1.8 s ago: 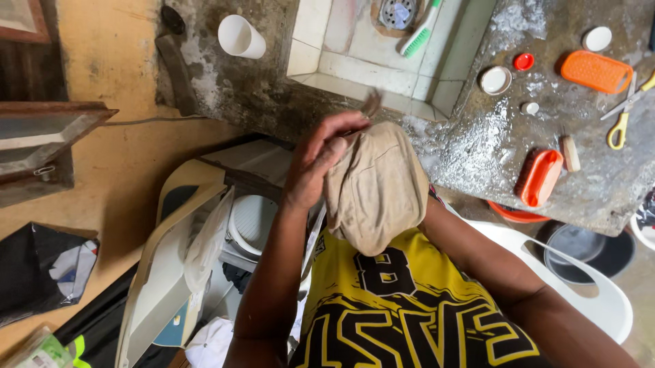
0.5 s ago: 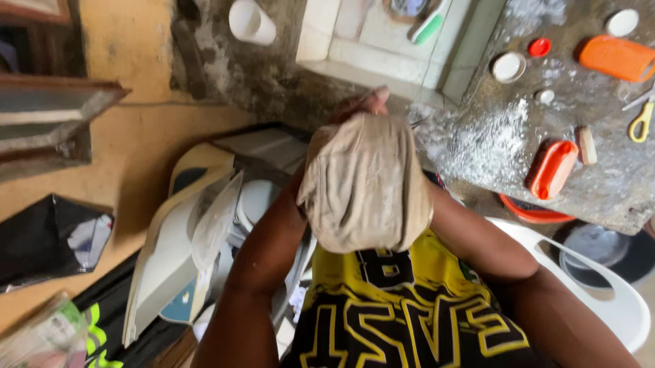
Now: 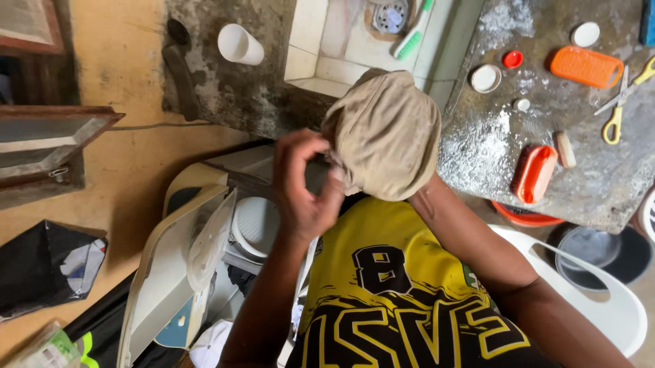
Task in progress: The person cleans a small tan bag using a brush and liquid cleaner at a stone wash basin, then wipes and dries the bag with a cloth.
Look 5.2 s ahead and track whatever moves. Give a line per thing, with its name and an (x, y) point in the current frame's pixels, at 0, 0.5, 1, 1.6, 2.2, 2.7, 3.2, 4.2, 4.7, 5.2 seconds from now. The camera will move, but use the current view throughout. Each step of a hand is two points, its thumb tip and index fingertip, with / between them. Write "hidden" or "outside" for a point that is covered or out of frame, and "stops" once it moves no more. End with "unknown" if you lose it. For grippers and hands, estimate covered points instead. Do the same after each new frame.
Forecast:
small tan bag: (383, 135) (358, 125) (369, 144) (367, 143) (387, 127) (354, 109) (348, 111) (347, 117) (354, 113) (358, 104)
left hand: (340, 162)/(316, 136) (360, 158)/(308, 104) (360, 147)/(327, 98) (341, 107)/(339, 116) (342, 79)/(346, 94) (302, 85)/(316, 86) (302, 98)/(310, 106) (300, 98)/(312, 95) (312, 89)/(322, 87) (328, 162)/(338, 168)
right hand: (366, 144)/(359, 104) (352, 146)/(355, 115) (343, 150)/(338, 129) (352, 136)/(341, 122) (357, 119)/(346, 115) (395, 122)/(391, 124) (375, 136)/(378, 124) (379, 155)/(378, 142) (375, 155)/(382, 147) (361, 143)/(359, 138)

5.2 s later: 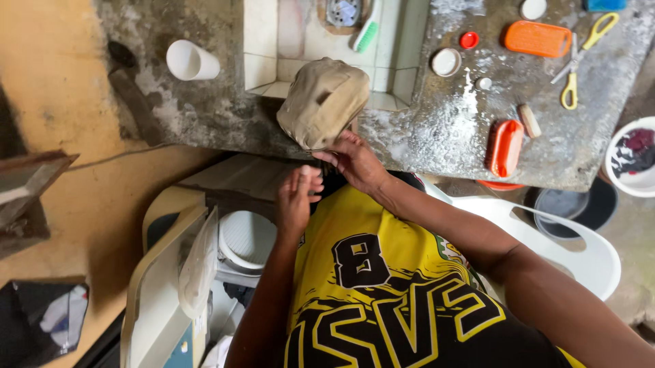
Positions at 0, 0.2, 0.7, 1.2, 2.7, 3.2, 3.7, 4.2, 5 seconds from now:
small tan bag: (322, 102) (315, 108) (287, 128) (304, 142) (331, 99) (343, 108) (364, 90) (416, 79) (444, 79)
clear plastic bottle: hidden hidden outside outside outside outside outside (491, 13) (479, 12)
left hand: (299, 164)/(311, 169) (293, 158)/(317, 155) (264, 153)/(265, 144) (279, 135)/(281, 126) (309, 110)/(308, 96) (315, 114)/(317, 100) (331, 109)/(337, 83) (394, 98)/(393, 58) (425, 94)/(422, 50)
right hand: (331, 141)/(328, 137) (321, 139)/(315, 144) (338, 165)/(329, 161) (360, 172)/(355, 168) outside outside outside (501, 19)/outside (496, 26)/outside

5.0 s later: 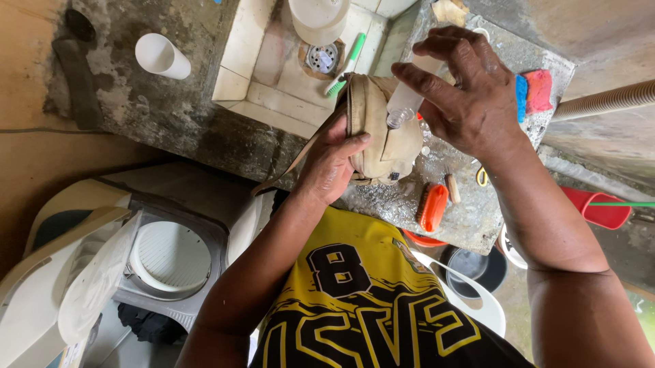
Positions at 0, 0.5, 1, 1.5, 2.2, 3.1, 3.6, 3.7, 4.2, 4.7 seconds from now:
small tan bag: (383, 131) (383, 130) (390, 125) (335, 140) (287, 148) (283, 148) (283, 147) (281, 151) (287, 145) (284, 144)
orange scrub brush with handle: (433, 206) (433, 206) (433, 206) (433, 206) (433, 206) (383, 159) (342, 121) (333, 112) (309, 164) (327, 123)
clear plastic bottle: (412, 87) (413, 90) (422, 87) (537, 71) hidden (485, 60) (485, 60) (485, 60) (485, 60) hidden
left hand: (366, 140)/(368, 103) (355, 144)/(372, 98) (356, 143)/(372, 96) (300, 156)/(313, 125) (259, 157)/(271, 144) (251, 152)/(271, 143) (261, 148)/(280, 138) (260, 149)/(279, 139) (265, 146)/(287, 135) (271, 146)/(289, 141)
right hand: (427, 97)/(400, 67) (429, 99)/(399, 70) (414, 92)/(413, 62) (511, 79)/(531, 62) (517, 99)/(520, 99) (339, 50)/(354, 41) unknown

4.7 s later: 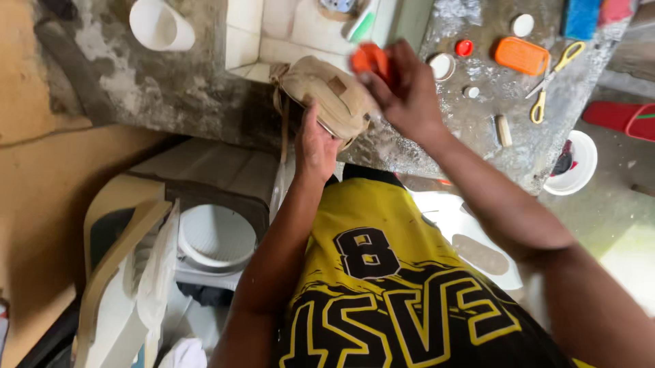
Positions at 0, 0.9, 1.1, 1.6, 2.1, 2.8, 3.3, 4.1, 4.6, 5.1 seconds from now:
small tan bag: (323, 98) (368, 89) (350, 82) (374, 93) (358, 94) (376, 85) (354, 88) (364, 84) (332, 83) (340, 90)
orange scrub brush with handle: (372, 64) (326, 75) (367, 102) (324, 61) (375, 124) (348, 70) (389, 121) (340, 73) (426, 113) (427, 103)
left hand: (310, 104)/(327, 93) (330, 100)/(352, 90) (331, 99)/(353, 90) (339, 106)/(350, 95) (336, 100)/(352, 90) (335, 104)/(351, 100) (329, 97)/(343, 95) (330, 101)/(341, 92) (334, 102)/(342, 97) (315, 92)/(323, 93)
right hand: (362, 86)/(375, 78) (342, 99)/(357, 84) (351, 115)/(365, 98) (330, 92)/(347, 74) (361, 125)/(379, 113) (360, 95)/(375, 77) (380, 130)/(388, 108) (342, 103)/(359, 84) (428, 106)/(432, 111) (390, 115)/(391, 105)

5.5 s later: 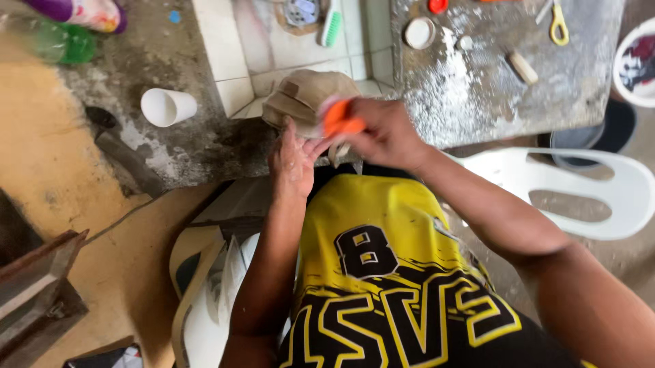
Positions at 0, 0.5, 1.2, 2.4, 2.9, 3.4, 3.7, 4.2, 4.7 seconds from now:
small tan bag: (307, 102) (312, 109) (318, 130) (322, 143) (319, 132) (310, 128) (314, 137) (329, 97) (322, 146)
orange scrub brush with handle: (341, 119) (347, 127) (371, 120) (344, 74) (342, 28) outside (293, 107) (295, 136) (303, 121)
left hand: (289, 114)/(307, 110) (289, 123)/(306, 116) (283, 121)/(290, 110) (303, 110)/(317, 102) (291, 103)/(308, 106) (287, 89)/(306, 96) (289, 93)/(305, 96) (297, 87)/(312, 96) (299, 88)/(315, 92)
right hand: (342, 136)/(346, 124) (346, 145)/(351, 131) (361, 140)/(367, 135) (333, 94)/(331, 82) unknown

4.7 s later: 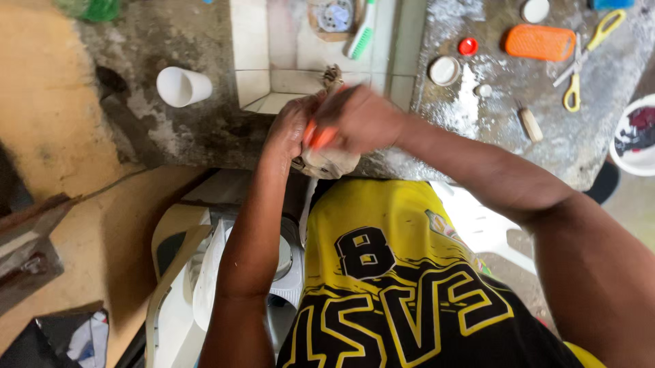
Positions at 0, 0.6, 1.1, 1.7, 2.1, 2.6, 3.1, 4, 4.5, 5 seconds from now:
small tan bag: (332, 153) (339, 140) (337, 134) (332, 140) (341, 153) (343, 153) (336, 138) (319, 116) (331, 120) (332, 123)
orange scrub brush with handle: (320, 128) (319, 147) (357, 95) (341, 101) (334, 124) (334, 130) (322, 150) (363, 119) (364, 122) (333, 159)
left hand: (319, 95)/(332, 100) (324, 96)/(333, 113) (335, 159)/(314, 141) (299, 125)/(317, 116) (315, 112)/(334, 111) (321, 112)/(341, 114) (314, 116)/(333, 117) (281, 113)/(302, 100) (297, 116)/(324, 104) (294, 117)/(322, 100)
right hand: (323, 151)/(320, 127) (325, 163)/(323, 142) (344, 109)/(349, 100) (332, 133)/(325, 120) (334, 140)/(337, 128) (325, 152)/(325, 138) (327, 162)/(329, 145) (347, 140)/(354, 123) (355, 141)/(361, 130) (338, 169)/(335, 150)

